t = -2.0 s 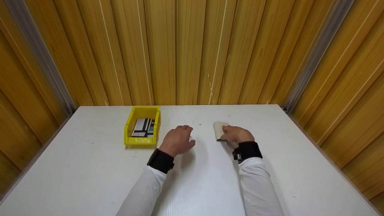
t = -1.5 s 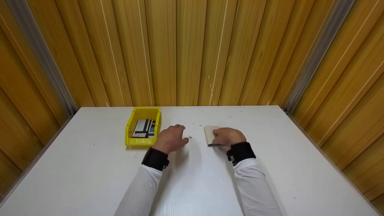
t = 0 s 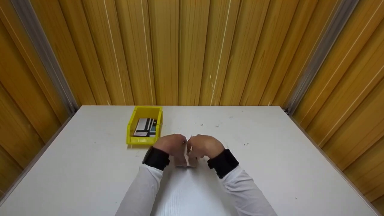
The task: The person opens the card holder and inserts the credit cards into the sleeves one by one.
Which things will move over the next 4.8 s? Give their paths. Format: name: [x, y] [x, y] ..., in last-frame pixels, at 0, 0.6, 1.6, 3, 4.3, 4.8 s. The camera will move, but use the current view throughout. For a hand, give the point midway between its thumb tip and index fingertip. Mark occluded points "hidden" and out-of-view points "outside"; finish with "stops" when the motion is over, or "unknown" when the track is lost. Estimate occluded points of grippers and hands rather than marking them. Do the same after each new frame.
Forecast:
beige card holder with clear sleeves: [186, 157] [186, 158] [187, 158] [194, 159] [191, 157] [189, 157]
right hand: [193, 158] [196, 157] [195, 154] [207, 159] [215, 156] [215, 156]

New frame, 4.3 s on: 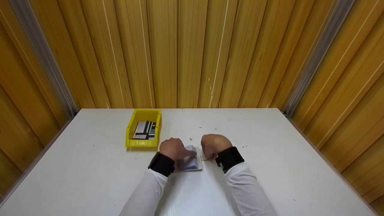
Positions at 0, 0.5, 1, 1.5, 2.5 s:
beige card holder with clear sleeves: [190, 160] [188, 160] [181, 159] stops
left hand: [191, 158] [189, 155] [171, 155] [171, 158] [154, 130]
right hand: [214, 158] [213, 159] [213, 159] [211, 158] [198, 142]

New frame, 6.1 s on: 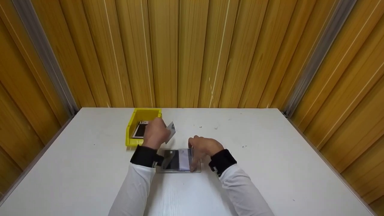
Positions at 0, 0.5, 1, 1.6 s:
right hand: [194, 162] [194, 159] [192, 154] [178, 147]

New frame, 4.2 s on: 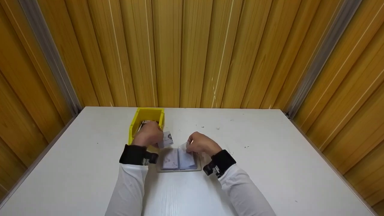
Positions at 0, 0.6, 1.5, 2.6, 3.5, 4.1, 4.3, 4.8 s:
white credit card: [166, 139] [169, 150] [173, 157] [173, 157] [176, 158] [178, 156] [176, 155] [180, 155]
left hand: [165, 141] [168, 151] [172, 155] [172, 154] [177, 155] stops

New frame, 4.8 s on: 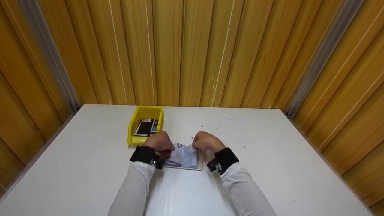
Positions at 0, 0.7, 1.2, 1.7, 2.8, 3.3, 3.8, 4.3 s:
white credit card: [179, 154] [183, 154] [187, 154] [188, 154] [191, 155] stops
left hand: [177, 151] [179, 151] [184, 154] [184, 148] [189, 147] [188, 145] [185, 139] [180, 128]
right hand: [196, 150] [199, 150] [198, 147] [197, 146] [195, 146] [195, 146] [196, 148] [198, 140]

